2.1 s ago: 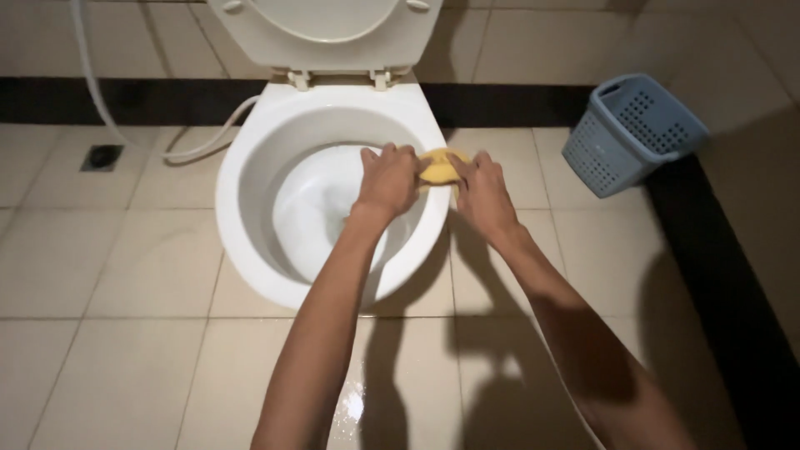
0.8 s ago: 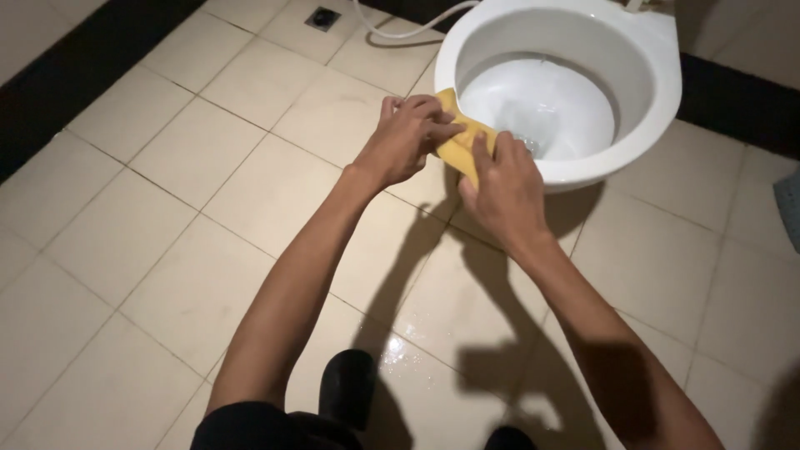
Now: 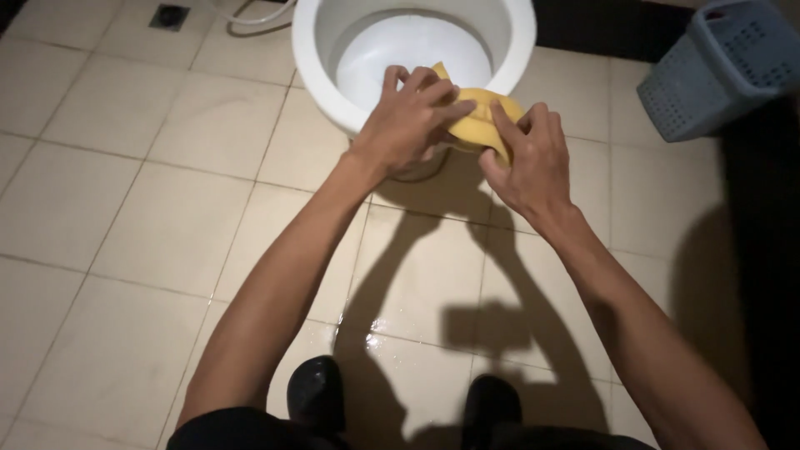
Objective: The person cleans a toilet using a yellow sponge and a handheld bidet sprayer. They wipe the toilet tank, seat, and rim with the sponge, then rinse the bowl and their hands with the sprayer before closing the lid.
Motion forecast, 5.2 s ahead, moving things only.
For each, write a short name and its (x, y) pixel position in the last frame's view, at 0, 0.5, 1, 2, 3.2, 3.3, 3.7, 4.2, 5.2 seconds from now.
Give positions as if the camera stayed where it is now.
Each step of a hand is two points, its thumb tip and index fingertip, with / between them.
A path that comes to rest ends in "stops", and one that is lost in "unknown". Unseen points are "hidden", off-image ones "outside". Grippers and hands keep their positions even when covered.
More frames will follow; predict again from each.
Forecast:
yellow sponge: (480, 119) (406, 102) (336, 94) (314, 8) outside outside outside outside outside
left hand: (442, 142)/(473, 106) (365, 115)/(391, 87) (300, 111)/(330, 76) (303, 54)/outside outside outside outside outside outside
right hand: (491, 153)/(495, 104) (421, 143)/(415, 85) (350, 138)/(335, 77) (352, 42)/outside outside outside outside outside outside

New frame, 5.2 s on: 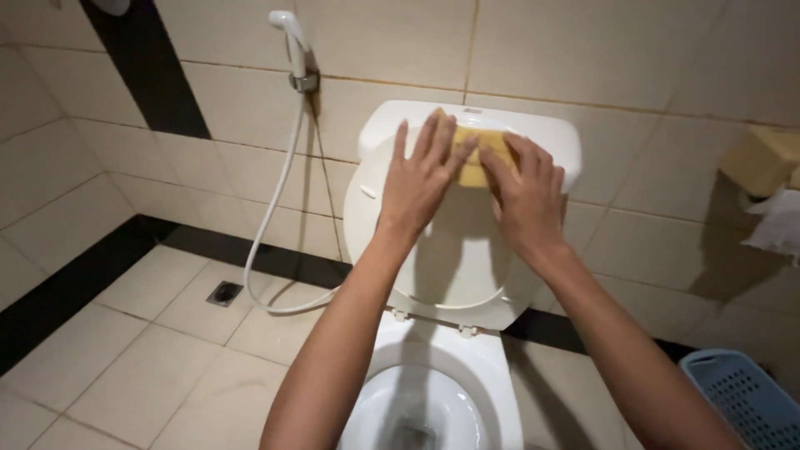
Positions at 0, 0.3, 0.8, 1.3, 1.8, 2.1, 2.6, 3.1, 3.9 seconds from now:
yellow sponge: (478, 154) (371, 161) (337, 211) (359, 196) (512, 161) (584, 213) (587, 275) (589, 242) (397, 162)
left hand: (442, 165)/(473, 132) (355, 182)/(367, 146) (325, 240)/(327, 210) (339, 227)/(347, 191) (481, 178)/(512, 142) (549, 229)/(588, 202) (547, 285)/(585, 270) (551, 252)/(590, 229) (376, 189)/(391, 153)
right hand: (492, 189)/(484, 156) (402, 177)/(380, 156) (357, 236)/(330, 213) (383, 220)/(361, 195) (531, 176)/(527, 149) (600, 238)/(597, 211) (600, 314)/(591, 285) (598, 265)/(596, 243) (439, 182)/(409, 159)

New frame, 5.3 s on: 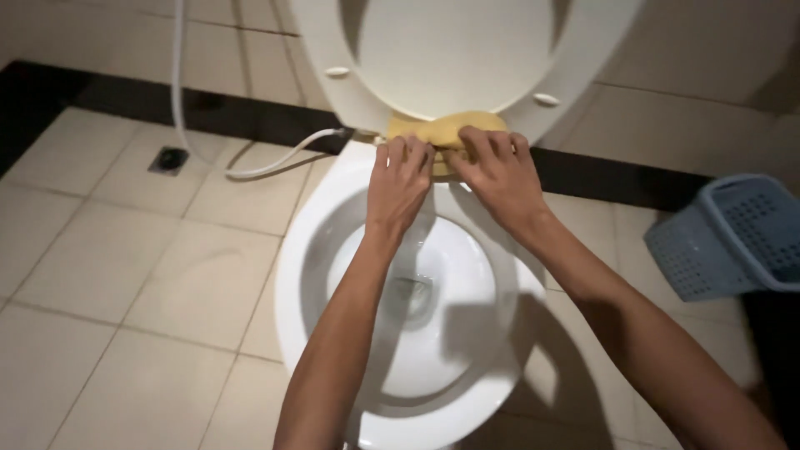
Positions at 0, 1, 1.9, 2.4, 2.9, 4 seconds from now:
yellow sponge: (445, 140) outside (492, 22) (481, 72) (476, 32) hidden
left hand: (418, 166)/(420, 143) outside (447, 62)/(465, 16) (446, 130)/(456, 38) (432, 125)/(444, 8) outside
right hand: (470, 173)/(452, 157) (576, 11)/outside (506, 65)/(495, 27) (497, 113)/(486, 68) (494, 99)/(485, 39) outside

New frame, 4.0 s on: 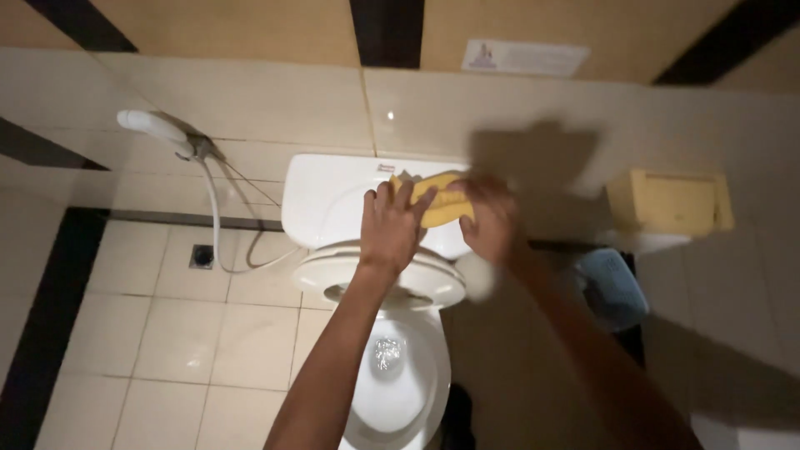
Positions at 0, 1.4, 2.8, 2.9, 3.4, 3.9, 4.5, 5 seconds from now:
yellow sponge: (439, 198) (414, 182) (414, 182) (414, 182) (414, 182) hidden hidden hidden
white handheld bidet sprayer: (154, 127) (151, 165) (264, 241) (244, 234) (213, 223) (224, 265) (252, 297) (238, 293)
left hand: (421, 230)/(429, 186) (236, 220)/(190, 195) (315, 254)/(317, 243) (293, 242)/(297, 228) (267, 246)/(268, 246) (275, 277)/(272, 276) (292, 299)/(289, 298) (292, 282)/(290, 290)
right hand: (465, 217)/(454, 189) (249, 202)/(238, 153) (273, 248)/(305, 250) (253, 242)/(282, 229) (216, 233)/(234, 243) (228, 262)/(245, 280) (262, 296)/(259, 297) (256, 299)/(255, 284)

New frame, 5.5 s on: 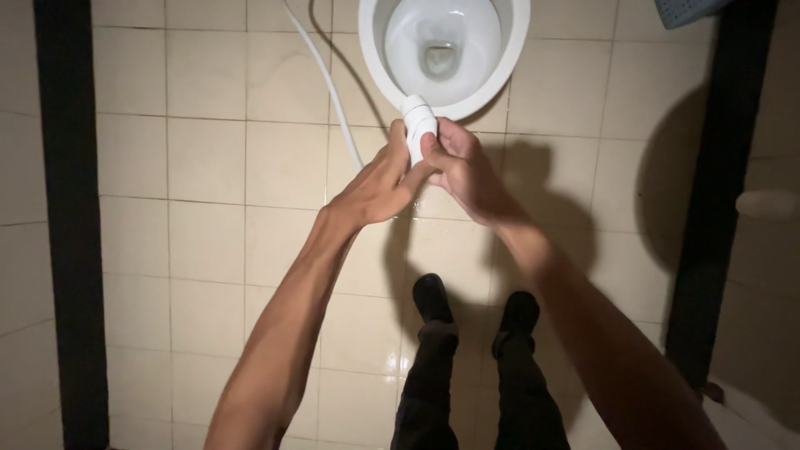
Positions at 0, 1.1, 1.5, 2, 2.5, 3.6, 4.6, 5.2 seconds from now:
white handheld bidet sprayer: (420, 127) (467, 128) (478, 134) (478, 133) (459, 138) (451, 114) (475, 131) (431, 158)
left hand: (432, 163)/(419, 129) (463, 153)/(468, 121) (467, 169)/(481, 135) (466, 170)/(477, 141) (464, 152)/(467, 142) (440, 127)/(455, 113) (475, 141)/(472, 121) (429, 165)/(427, 148)
right hand: (424, 133)/(405, 127) (458, 127)/(440, 129) (458, 131)/(448, 138) (459, 128)/(452, 143) (431, 137)/(446, 126) (446, 136)/(437, 127) (466, 146)/(462, 135) (423, 163)/(415, 158)

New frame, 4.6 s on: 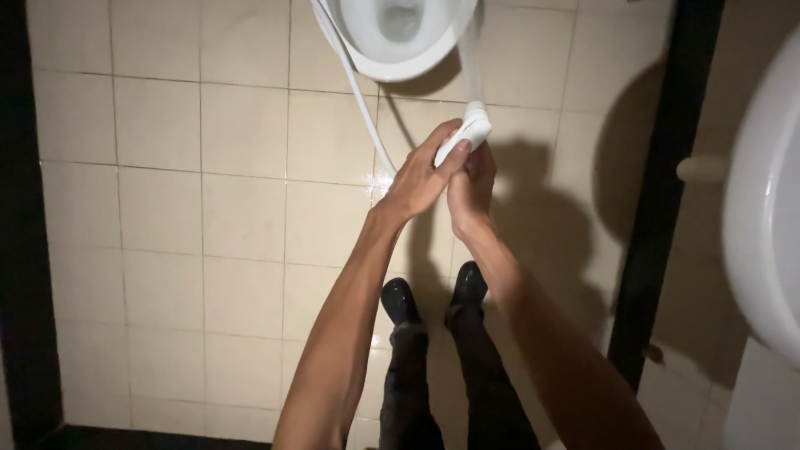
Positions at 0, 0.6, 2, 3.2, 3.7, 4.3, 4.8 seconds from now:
white handheld bidet sprayer: (466, 134) (422, 159) (455, 146) (441, 138) (401, 140) (461, 150) (436, 155)
left hand: (467, 144)/(464, 124) (422, 166)/(418, 149) (452, 156)/(447, 133) (435, 154)/(440, 127) (392, 157)/(401, 136) (456, 161)/(461, 152) (432, 163)/(433, 159)
right hand: (458, 149)/(453, 137) (415, 164)/(406, 158) (447, 156)/(442, 142) (431, 156)/(429, 136) (394, 164)/(390, 150) (453, 161)/(443, 154) (426, 166)/(413, 161)

